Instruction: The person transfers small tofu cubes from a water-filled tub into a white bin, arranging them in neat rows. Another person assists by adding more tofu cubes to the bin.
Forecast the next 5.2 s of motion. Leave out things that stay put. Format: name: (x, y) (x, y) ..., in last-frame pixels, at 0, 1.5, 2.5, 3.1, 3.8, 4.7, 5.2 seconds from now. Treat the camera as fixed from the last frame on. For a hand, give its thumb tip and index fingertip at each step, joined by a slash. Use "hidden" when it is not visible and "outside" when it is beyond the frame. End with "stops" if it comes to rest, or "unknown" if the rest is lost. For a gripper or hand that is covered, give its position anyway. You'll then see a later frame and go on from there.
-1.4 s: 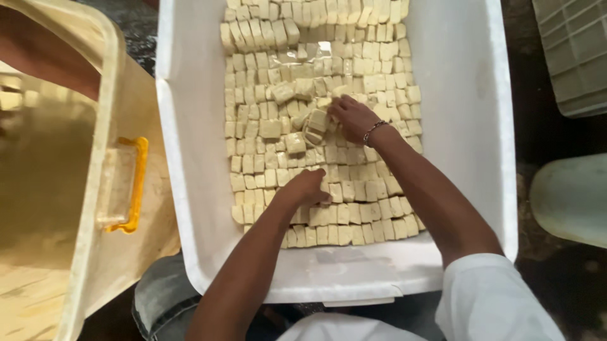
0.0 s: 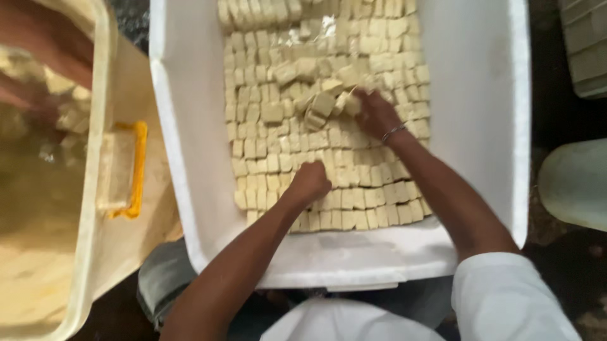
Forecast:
pale tofu cube: hidden hidden (333, 90) (349, 132) (348, 136) hidden hidden
left hand: (328, 184)/(321, 175) (301, 179)/(295, 178) (286, 136)/(280, 137) (270, 129)/(270, 130) (261, 124)/(257, 117) (277, 129)/(285, 108) (279, 118)/(271, 101)
right hand: (358, 113)/(358, 89) (305, 185)/(302, 174) (322, 109)/(327, 100) (358, 143)/(362, 130) (352, 148)/(345, 135) (329, 121)/(316, 119) (323, 112)/(336, 78)

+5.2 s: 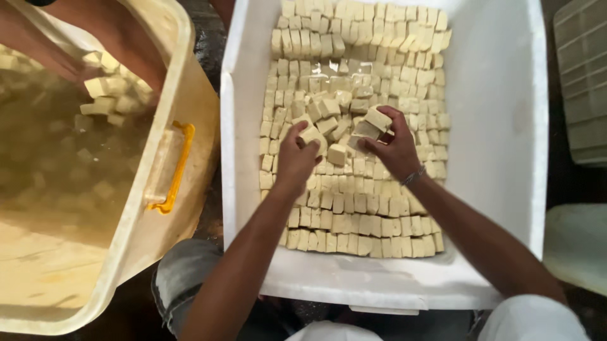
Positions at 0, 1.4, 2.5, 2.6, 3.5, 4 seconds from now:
small bunch of tofu cubes: (310, 137) (240, 134) hidden hidden hidden hidden
small bunch of tofu cubes: hidden hidden (383, 141) (383, 141) (394, 132) (366, 143)
left hand: (320, 141)/(312, 125) (248, 126)/(252, 118) (320, 163)/(320, 154) (329, 160)/(331, 144) (342, 164)/(334, 160) (336, 141)/(354, 140)
right hand: (363, 140)/(377, 111) (281, 202)/(266, 180) (406, 150)/(399, 134) (401, 150)/(393, 134) (382, 138)/(399, 125) (358, 153)/(371, 134)

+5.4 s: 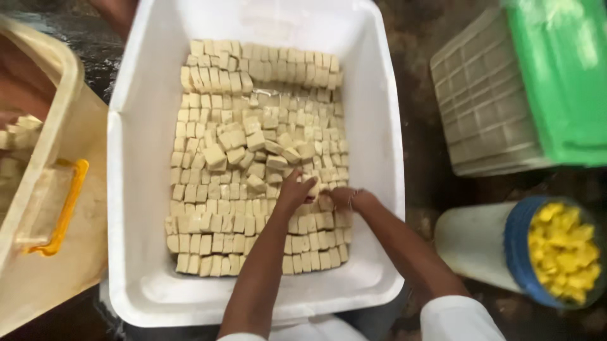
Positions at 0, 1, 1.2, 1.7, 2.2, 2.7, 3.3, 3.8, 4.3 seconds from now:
small bunch of tofu cubes: hidden hidden hidden hidden hidden (234, 187) (203, 152) (197, 147) (192, 148)
small bunch of tofu cubes: hidden hidden hidden hidden (296, 149) (291, 144) (242, 154) (257, 151) (288, 149)
left hand: (313, 178)/(306, 181) (329, 206)/(322, 197) (334, 208)/(321, 187) (272, 215)/(262, 212) (262, 192)/(267, 180) (237, 190)/(230, 179) (204, 151)/(196, 147) (193, 145)/(193, 141) (186, 147)/(183, 140)
right hand: (335, 212)/(320, 198) (339, 176)/(334, 174) (323, 154)/(306, 147) (295, 150)/(303, 138) (294, 156)/(303, 143) (286, 150)/(294, 134) (240, 172)/(246, 153) (251, 164)/(259, 149) (281, 155)/(292, 142)

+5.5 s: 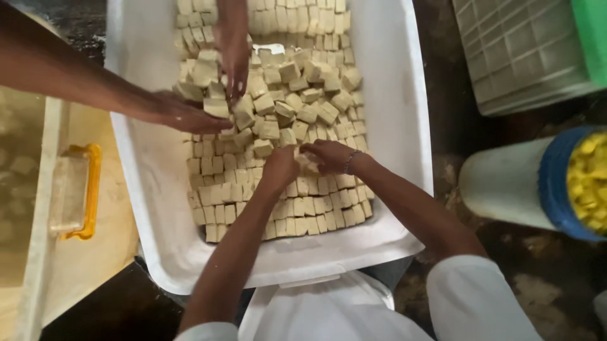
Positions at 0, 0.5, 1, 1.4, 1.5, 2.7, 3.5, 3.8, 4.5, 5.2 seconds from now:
small bunch of tofu cubes: (306, 161) (309, 173) hidden hidden hidden hidden hidden hidden hidden hidden
left hand: (292, 162)/(295, 151) (298, 175)/(297, 163) (297, 173)/(298, 167) (276, 173)/(277, 167) (261, 175)/(259, 172) (206, 136)/(191, 119) (261, 176)/(256, 167) (259, 181)/(262, 173) (198, 164)/(194, 157) (216, 167)/(210, 154)
right hand: (316, 168)/(300, 152) (324, 172)/(302, 164) (321, 175)/(300, 165) (263, 136)/(268, 126) (265, 134)/(269, 128) (225, 140)/(231, 120) (283, 181)/(266, 178) (284, 178)/(271, 164) (281, 153)/(272, 143) (259, 167)/(249, 156)

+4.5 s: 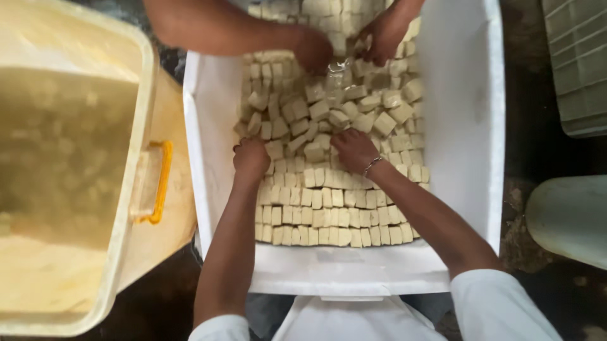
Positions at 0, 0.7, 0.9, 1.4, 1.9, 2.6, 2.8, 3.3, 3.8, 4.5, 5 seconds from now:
pale tofu cube: hidden (283, 158) (282, 157) (281, 161) (279, 164) (282, 177) (285, 176) hidden hidden hidden hidden
pale tofu cube: hidden (307, 154) (307, 154) (290, 167) hidden hidden hidden hidden hidden hidden hidden
pale tofu cube: hidden hidden hidden hidden hidden hidden hidden hidden (269, 120) (253, 112) (248, 127)
left hand: (261, 155)/(258, 148) (278, 161)/(273, 148) (277, 155)/(281, 143) (279, 165)/(280, 144) (278, 175)/(281, 156) (272, 173)/(273, 168) (273, 173)/(274, 168) (285, 165)/(283, 168) (287, 164)/(276, 156) (232, 188)/(224, 171) (199, 174)/(195, 169)
right hand: (341, 156)/(334, 145) (318, 167)/(309, 155) (317, 167)/(309, 154) (295, 176)/(291, 162) (294, 188)/(286, 183) (285, 182)/(277, 165) (287, 185)/(276, 168) (292, 168)/(287, 152) (268, 124)/(277, 117) (251, 118)/(257, 106) (262, 139)/(245, 126)

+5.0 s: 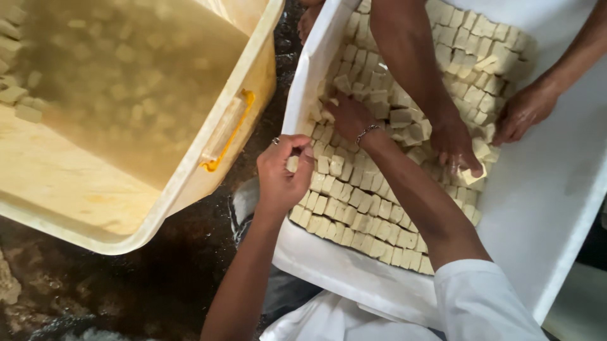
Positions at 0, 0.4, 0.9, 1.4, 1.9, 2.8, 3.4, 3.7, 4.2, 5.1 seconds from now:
pale tofu cube: (330, 105) (316, 151) hidden hidden hidden hidden hidden hidden hidden hidden
pale tofu cube: hidden hidden hidden (361, 116) (361, 116) (358, 118) (362, 135) (364, 143) (398, 142) (447, 193)
small bunch of tofu cubes: hidden hidden hidden (430, 162) (458, 157) (464, 144) (435, 138) (439, 132) (457, 152) hidden
left hand: (307, 147)/(306, 140) (304, 144)/(304, 141) (307, 152)/(309, 146) (334, 139)/(333, 134) (372, 118)/(371, 108) (370, 122)/(367, 107) (368, 148)/(373, 124) (373, 153)/(377, 126) (421, 150)/(411, 139) (467, 196)/(465, 188)
right hand: (339, 123)/(327, 104) (309, 158)/(310, 138) (303, 160)/(305, 155) (374, 154)/(370, 149) (440, 164)/(452, 157) (453, 146)/(468, 139) (414, 149)/(435, 136) (417, 142)/(438, 127) (451, 163)/(460, 141) (480, 209)/(474, 188)

